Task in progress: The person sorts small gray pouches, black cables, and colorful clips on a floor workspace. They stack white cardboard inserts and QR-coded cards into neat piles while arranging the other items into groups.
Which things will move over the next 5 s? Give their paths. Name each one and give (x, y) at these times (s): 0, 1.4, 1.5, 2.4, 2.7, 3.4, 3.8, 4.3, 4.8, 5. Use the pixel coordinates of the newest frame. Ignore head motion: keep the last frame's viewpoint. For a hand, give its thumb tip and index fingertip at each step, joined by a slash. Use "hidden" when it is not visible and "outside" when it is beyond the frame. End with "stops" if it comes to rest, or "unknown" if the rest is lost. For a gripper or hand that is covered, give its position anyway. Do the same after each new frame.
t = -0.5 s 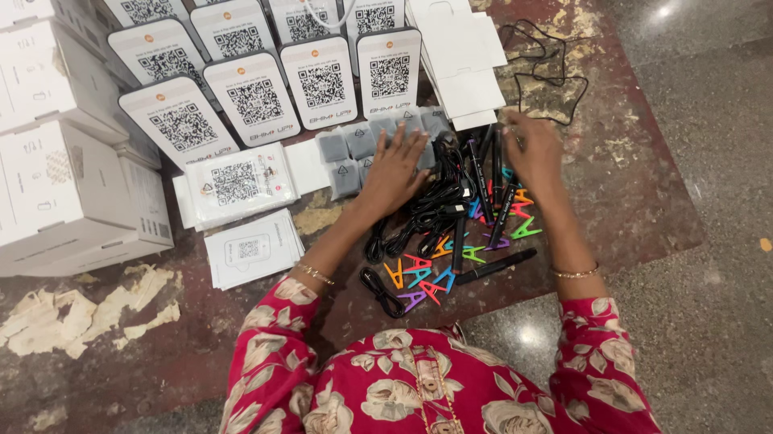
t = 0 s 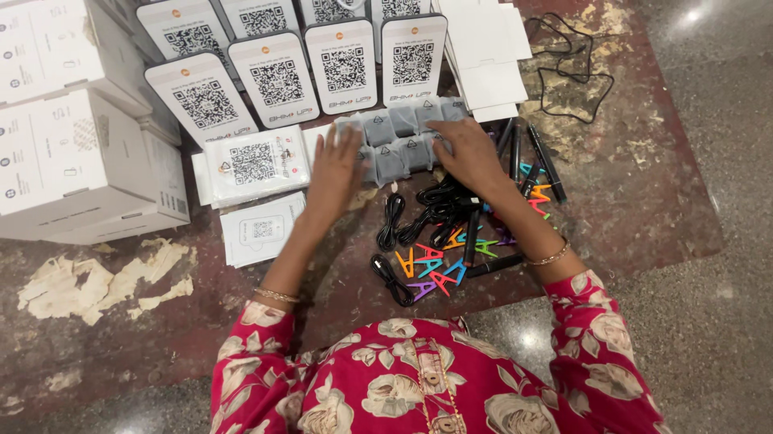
left hand: (366, 161)/(357, 127) (399, 194)/(412, 153) (389, 182)/(403, 143) (329, 185)/(316, 135) (297, 248)/(281, 176) (275, 252)/(235, 200) (250, 206)/(197, 177) (257, 205)/(206, 177) (267, 220)/(212, 176) (273, 251)/(227, 207)
right hand: (435, 143)/(429, 123) (447, 197)/(447, 174) (451, 196)/(454, 178) (411, 218)/(403, 189) (392, 228)/(381, 205) (324, 218)/(317, 189) (321, 194)/(319, 152) (315, 202)/(316, 159) (315, 204)/(314, 159) (321, 219)/(319, 192)

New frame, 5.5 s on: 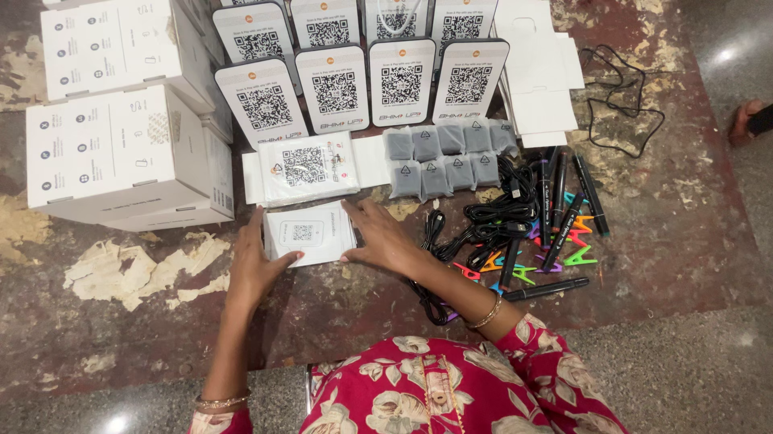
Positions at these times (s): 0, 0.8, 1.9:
right hand: (344, 262)/(346, 200) (338, 257)/(350, 202) (334, 244)/(333, 195)

